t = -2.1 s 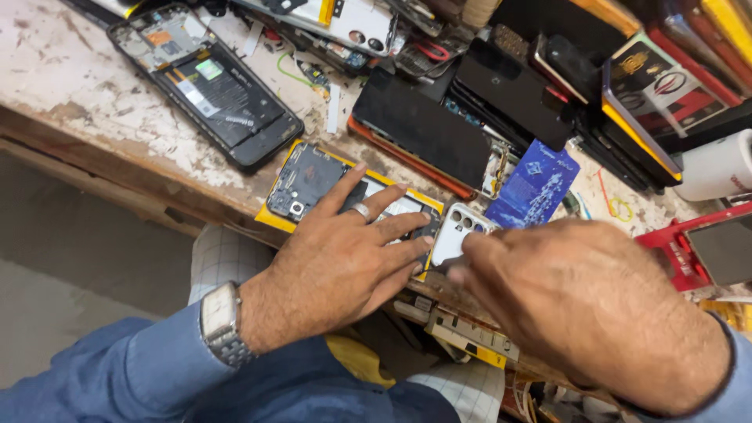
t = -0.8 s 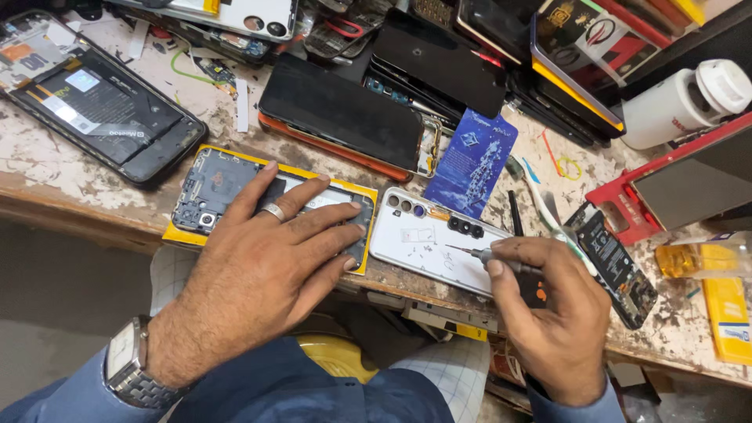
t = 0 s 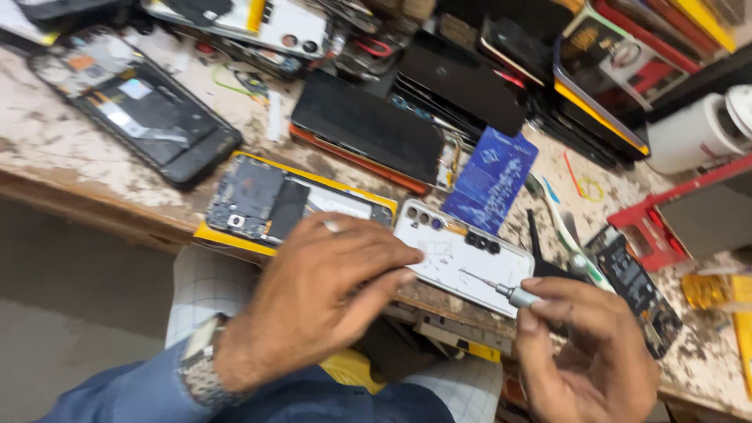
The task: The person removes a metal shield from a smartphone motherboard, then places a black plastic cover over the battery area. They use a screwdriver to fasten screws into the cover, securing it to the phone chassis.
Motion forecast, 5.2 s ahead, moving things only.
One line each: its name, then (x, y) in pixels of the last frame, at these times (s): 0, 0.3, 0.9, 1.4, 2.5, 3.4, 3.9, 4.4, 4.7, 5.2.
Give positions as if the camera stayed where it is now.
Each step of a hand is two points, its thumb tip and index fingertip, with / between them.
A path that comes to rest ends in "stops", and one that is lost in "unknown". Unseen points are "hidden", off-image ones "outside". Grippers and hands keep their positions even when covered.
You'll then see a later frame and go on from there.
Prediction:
small silver precision screwdriver: (518, 297) (492, 305) (483, 308) (486, 301) (358, 184) (350, 166) (355, 168) (312, 161) (337, 167) (322, 158)
left hand: (403, 280)/(414, 254) (426, 282)/(430, 266) (414, 272)/(419, 271) (403, 274)/(416, 273) (347, 298)/(321, 221) (349, 303)/(327, 223) (344, 299)/(324, 221) stops
right hand: (528, 311)/(553, 306) (483, 332)/(511, 328) (480, 336)/(507, 336) (490, 316)/(516, 315) (380, 200)/(373, 181) (362, 188)/(358, 152) (377, 181)/(404, 155) (315, 182)/(312, 144) (355, 174)/(384, 150) (331, 178)/(325, 145)

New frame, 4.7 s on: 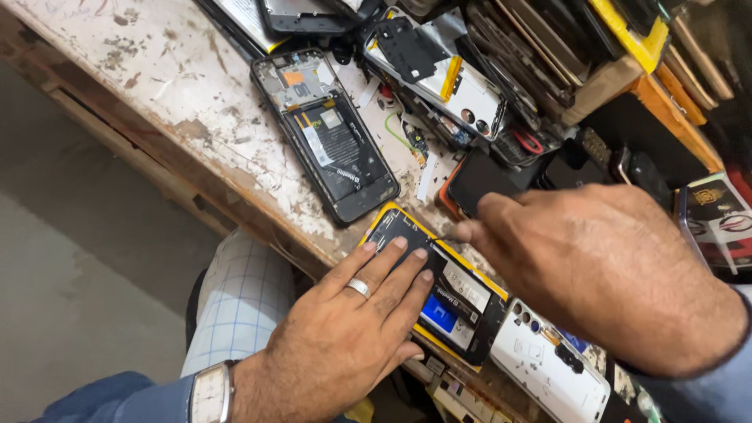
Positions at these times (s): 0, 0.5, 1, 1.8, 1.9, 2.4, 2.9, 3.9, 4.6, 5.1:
small silver precision screwdriver: (457, 235) (462, 231) (445, 244) (628, 289) (627, 355) (540, 406) (554, 416) (542, 395) (450, 271) (467, 289)
left hand: (414, 357)/(419, 276) (414, 359)/(419, 277) (412, 356)/(420, 277) (402, 344)/(413, 258) (396, 340)/(403, 256) (402, 346)/(422, 283) (478, 377)/(497, 351) (482, 371)/(496, 329) (475, 377)/(489, 331) (486, 387)/(500, 328)
right hand: (478, 252)/(508, 236) (465, 253)/(468, 219) (455, 257)/(456, 231) (631, 297)/(650, 276) (624, 360)/(639, 340) (535, 412)/(554, 399) (549, 411)/(578, 406) (535, 401)/(563, 391) (470, 293)/(461, 262) (493, 305)/(480, 276)

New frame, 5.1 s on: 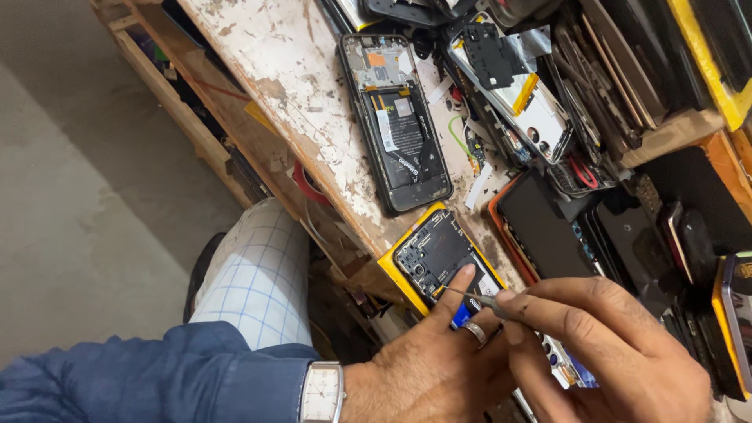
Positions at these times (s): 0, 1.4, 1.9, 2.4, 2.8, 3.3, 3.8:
small silver precision screwdriver: (495, 304) (470, 307) (472, 303) (474, 301) (465, 296) stops
left hand: (486, 408)/(511, 353) (486, 419)/(511, 362) (480, 394)/(503, 360) (477, 392)/(501, 361) (477, 397)/(509, 359) (477, 392)/(510, 359) (476, 377)/(516, 347)
right hand: (518, 327)/(512, 295) (492, 343)/(482, 306) (500, 344)/(496, 287) (510, 337)/(503, 299) (493, 342)/(485, 285) (492, 328)/(496, 287) (472, 311)/(497, 296)

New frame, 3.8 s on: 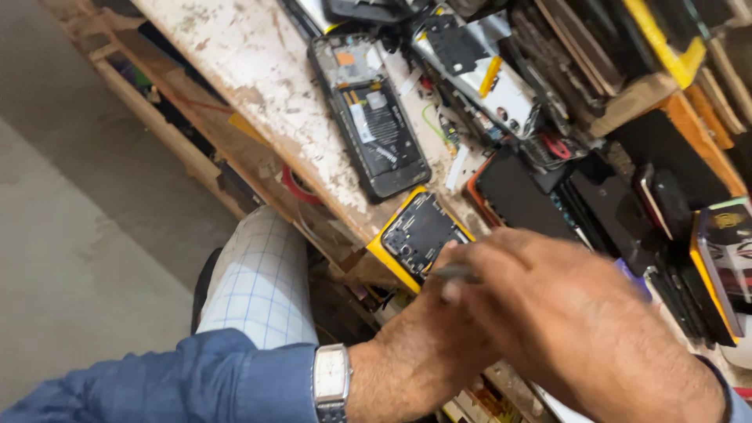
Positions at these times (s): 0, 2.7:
small silver precision screwdriver: (457, 273) (631, 381)
right hand: (463, 285)/(486, 269) (625, 389)/(641, 395)

